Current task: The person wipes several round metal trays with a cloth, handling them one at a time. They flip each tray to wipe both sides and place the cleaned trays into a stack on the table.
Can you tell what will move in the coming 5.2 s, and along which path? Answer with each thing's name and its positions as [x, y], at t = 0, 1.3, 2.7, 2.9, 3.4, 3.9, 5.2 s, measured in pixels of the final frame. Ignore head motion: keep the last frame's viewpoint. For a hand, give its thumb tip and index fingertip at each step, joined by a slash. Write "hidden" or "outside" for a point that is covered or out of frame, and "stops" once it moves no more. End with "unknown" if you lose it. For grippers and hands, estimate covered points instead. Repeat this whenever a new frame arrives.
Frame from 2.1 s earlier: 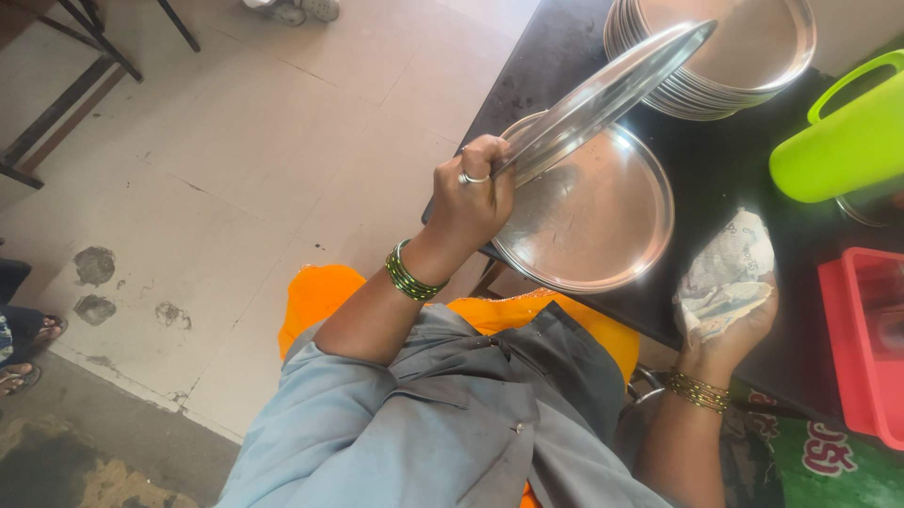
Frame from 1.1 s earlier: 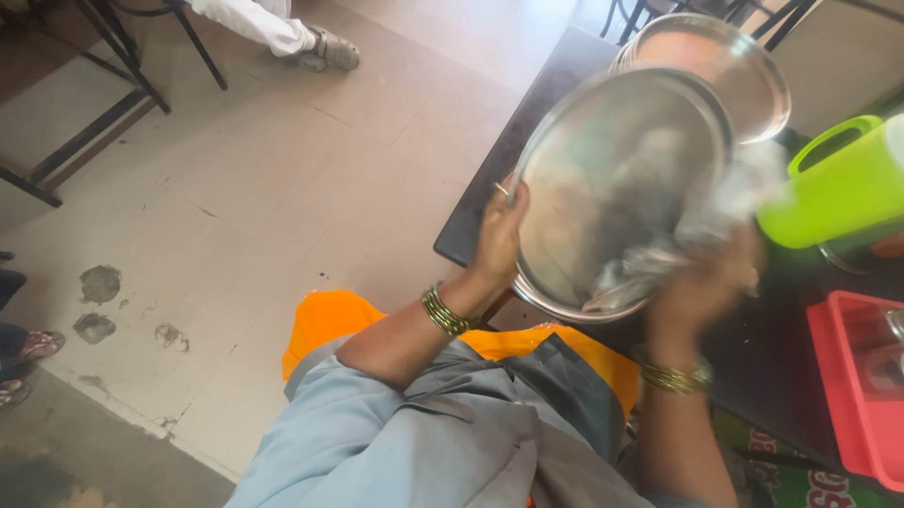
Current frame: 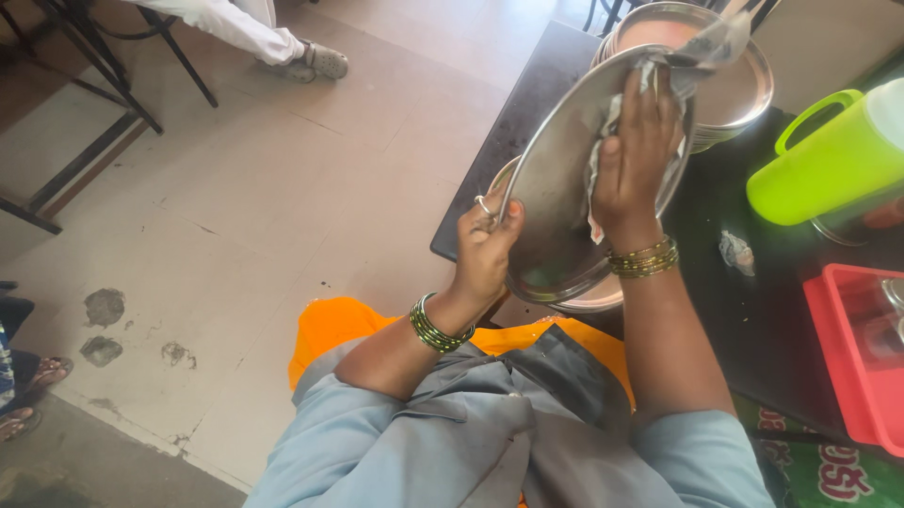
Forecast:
round steel tray: [596, 176] [646, 138] [582, 156] [565, 143] [608, 167] [685, 89] [676, 60]
round steel tray: [586, 294] [586, 294] [586, 294] [586, 294] [586, 294] [586, 294] [662, 116]
crumpled white wiping cloth: [647, 120] [725, 221] [659, 139] [598, 174] [695, 100] [722, 156] [713, 262]
left hand: [518, 207]/[523, 175] [490, 135]/[468, 131] [478, 182]/[506, 196] [459, 165]/[497, 181] [514, 206]/[506, 239] [524, 188]/[499, 156] [564, 178]/[575, 158]
right hand: [611, 141]/[633, 81] [709, 214]/[728, 196] [633, 146]/[672, 89] [552, 216]/[576, 168] [663, 119]/[703, 55] [751, 126]/[812, 123] [730, 256]/[751, 235]

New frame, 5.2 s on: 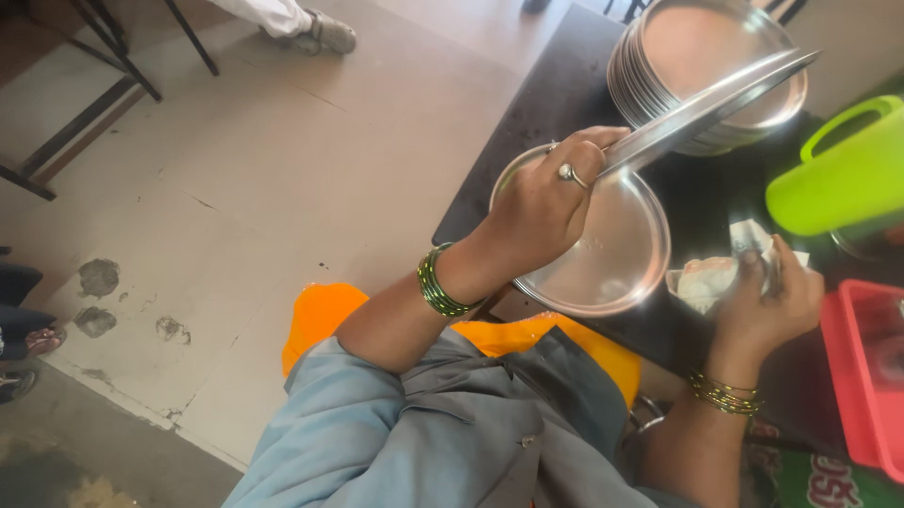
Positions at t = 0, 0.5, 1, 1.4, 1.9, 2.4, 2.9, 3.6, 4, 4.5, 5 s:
round steel tray: [692, 116] [742, 142] [750, 142] [656, 173] [640, 150] [621, 155] [646, 191] [678, 193] [714, 222] [690, 239] [649, 246]
crumpled white wiping cloth: [727, 271] [715, 289] [719, 284] [691, 288] [687, 289] [686, 287] [716, 234] hidden hidden hidden hidden
left hand: [581, 178]/[596, 158] [584, 193]/[568, 202] [574, 209]/[574, 220] [596, 208]/[605, 198] [578, 195]/[597, 181] [564, 187]/[568, 136] [559, 198]/[569, 177] [621, 286]/[637, 220] [643, 324]/[651, 248] [638, 332]/[641, 251] [609, 327]/[619, 256]
right hand: [746, 265]/[770, 245] [732, 280]/[754, 262] [730, 283]/[752, 266] [704, 283]/[721, 269] [700, 282]/[714, 268] [698, 281]/[711, 267] [751, 241]/[772, 224] [717, 192]/[811, 150] [579, 286]/[632, 253] [593, 285]/[644, 262] [657, 228]/[712, 207]

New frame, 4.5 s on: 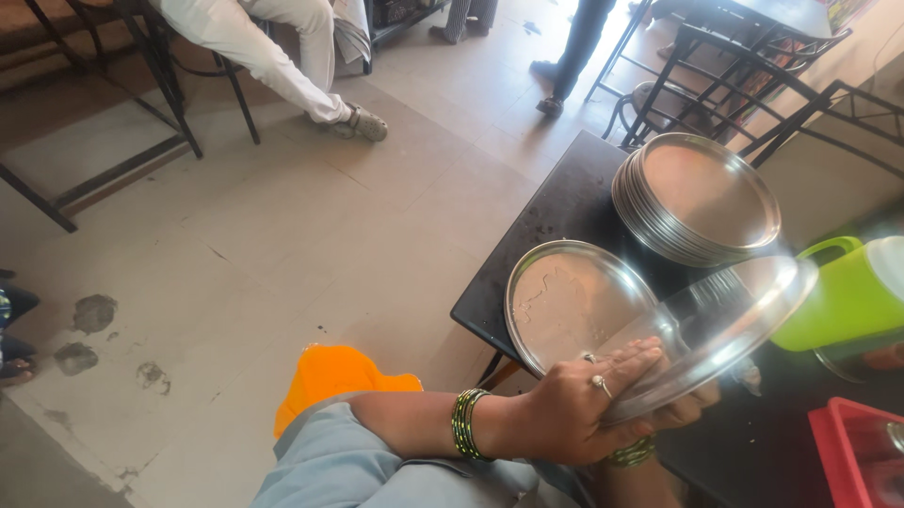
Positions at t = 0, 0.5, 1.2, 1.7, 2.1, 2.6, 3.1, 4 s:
round steel tray: [706, 336] [685, 338] [632, 244] [681, 329] [669, 330] [748, 414] [704, 369] [720, 205]
crumpled white wiping cloth: hidden hidden [594, 368] [712, 432] [693, 387] hidden hidden [712, 320]
left hand: [646, 426]/[648, 349] [619, 418]/[629, 351] [566, 331]/[569, 276] [548, 301]/[542, 265] [598, 372]/[599, 375] outside/[616, 498] [642, 502]/[597, 471] [530, 306]/[510, 275]
right hand: [601, 378]/[649, 360] [659, 331]/[707, 317] [561, 387]/[576, 388] [802, 438]/[783, 372] [653, 408]/[723, 397] [635, 418]/[692, 403] [591, 398]/[623, 385] [769, 297]/[781, 293]

